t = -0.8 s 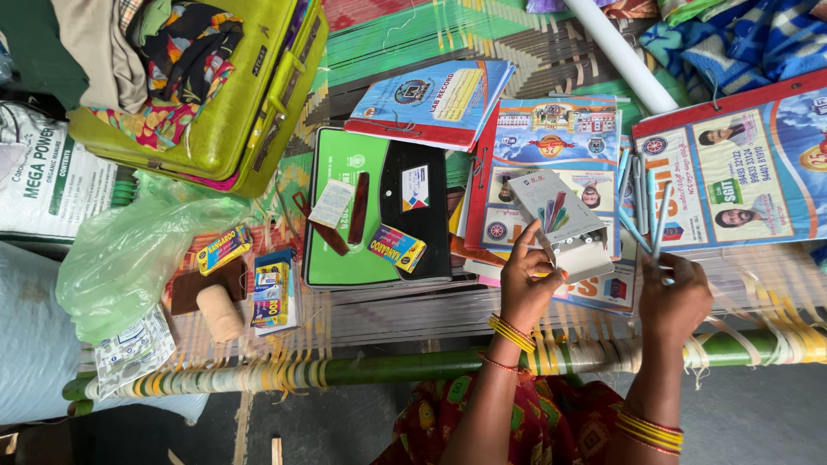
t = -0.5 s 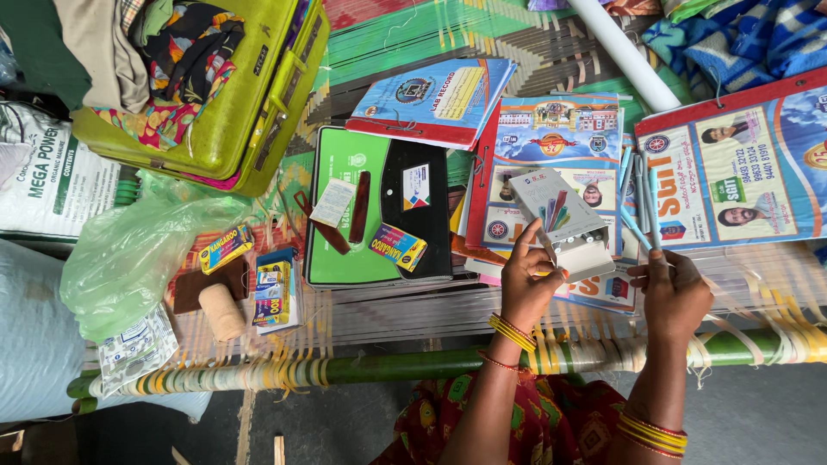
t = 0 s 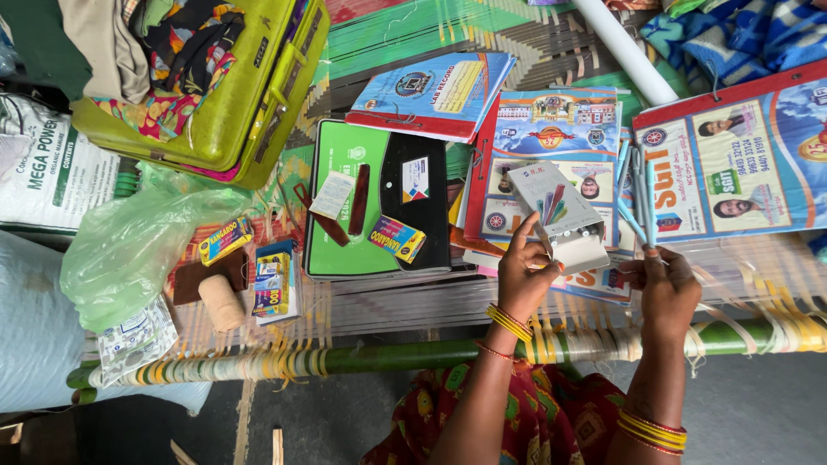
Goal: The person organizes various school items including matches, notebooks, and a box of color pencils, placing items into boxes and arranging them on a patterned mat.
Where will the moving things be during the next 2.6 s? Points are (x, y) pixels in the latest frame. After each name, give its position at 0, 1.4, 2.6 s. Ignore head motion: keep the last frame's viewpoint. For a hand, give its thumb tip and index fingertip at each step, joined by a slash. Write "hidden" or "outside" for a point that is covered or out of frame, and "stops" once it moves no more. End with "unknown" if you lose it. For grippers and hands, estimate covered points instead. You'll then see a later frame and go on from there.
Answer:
grey pencil: (649, 209) (617, 277) (590, 280)
right hand: (655, 251)/(646, 251) (650, 312)/(648, 304) (607, 307)/(613, 294)

